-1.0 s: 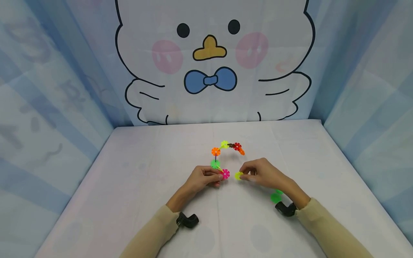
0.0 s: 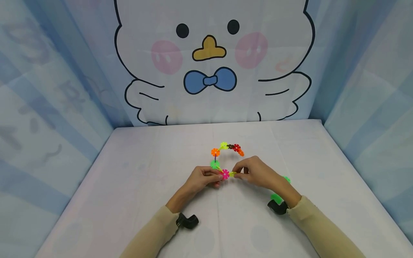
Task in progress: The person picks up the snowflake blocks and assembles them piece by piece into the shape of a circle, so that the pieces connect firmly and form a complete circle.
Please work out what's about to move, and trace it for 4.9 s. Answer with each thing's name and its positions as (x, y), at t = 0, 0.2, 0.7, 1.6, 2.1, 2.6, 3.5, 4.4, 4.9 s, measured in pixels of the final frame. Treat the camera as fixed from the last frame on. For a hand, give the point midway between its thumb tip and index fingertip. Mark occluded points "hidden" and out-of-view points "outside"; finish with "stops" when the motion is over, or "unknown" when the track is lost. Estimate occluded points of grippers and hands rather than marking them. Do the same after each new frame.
green snowflake block: (286, 180) (286, 180) (286, 180) (286, 180) (286, 180) (286, 180) (286, 180) (284, 179) (267, 175)
right hand: (234, 176) (235, 176) (233, 174) (231, 175) (231, 175) (233, 175) (276, 175) (284, 179) (268, 174)

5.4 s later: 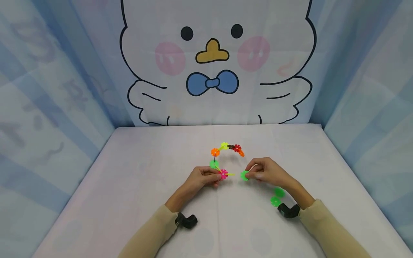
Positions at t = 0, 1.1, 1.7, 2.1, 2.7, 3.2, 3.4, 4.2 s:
yellow snowflake block: (230, 174) (231, 175) (230, 176) (229, 175) (229, 175) (228, 174) (228, 174) (218, 172)
green snowflake block: (245, 176) (238, 176) (237, 176) (236, 176) (235, 175) (234, 176) (234, 176) (225, 176)
right hand: (247, 175) (240, 175) (239, 175) (238, 175) (237, 174) (236, 174) (237, 174) (228, 174)

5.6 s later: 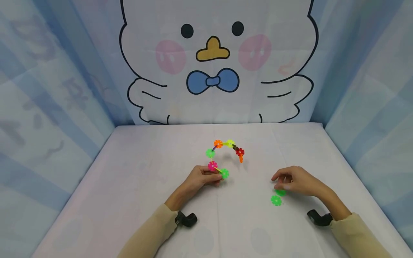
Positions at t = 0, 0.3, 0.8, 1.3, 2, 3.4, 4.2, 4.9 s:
green snowflake block: (281, 192) (280, 190) (280, 191) (279, 190) (256, 177) (232, 172) stops
right hand: (273, 185) (279, 191) (280, 190) (279, 188) (259, 177) (236, 174) (235, 175) (234, 176)

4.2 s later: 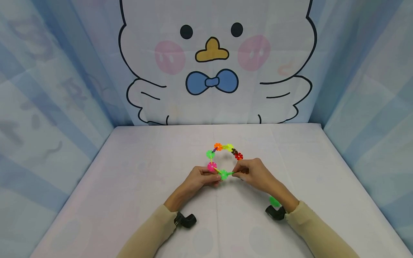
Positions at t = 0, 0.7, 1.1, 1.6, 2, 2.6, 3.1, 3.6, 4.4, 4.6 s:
green snowflake block: (275, 202) (275, 202) (275, 202) (275, 202) (275, 202) (274, 200) (273, 199) (261, 189) (239, 175) (237, 175)
right hand: (234, 176) (233, 177) (235, 175) (254, 184) (269, 196) (275, 201) (274, 198) (264, 187) (241, 174) (239, 174)

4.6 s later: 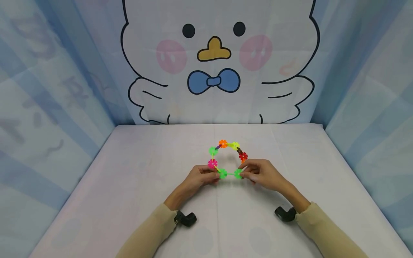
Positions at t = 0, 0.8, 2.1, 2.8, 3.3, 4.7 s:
yellow snowflake block: (217, 169) (218, 169) (212, 164) (209, 161) stops
green snowflake block: (223, 174) (223, 174) (216, 169) (211, 167) stops
green snowflake block: (230, 174) (230, 174) (222, 172) (218, 170) stops
green snowflake block: (238, 174) (237, 174) (229, 172) (224, 172) stops
right hand: (241, 173) (239, 174) (232, 171) (229, 167) (237, 160) (234, 164)

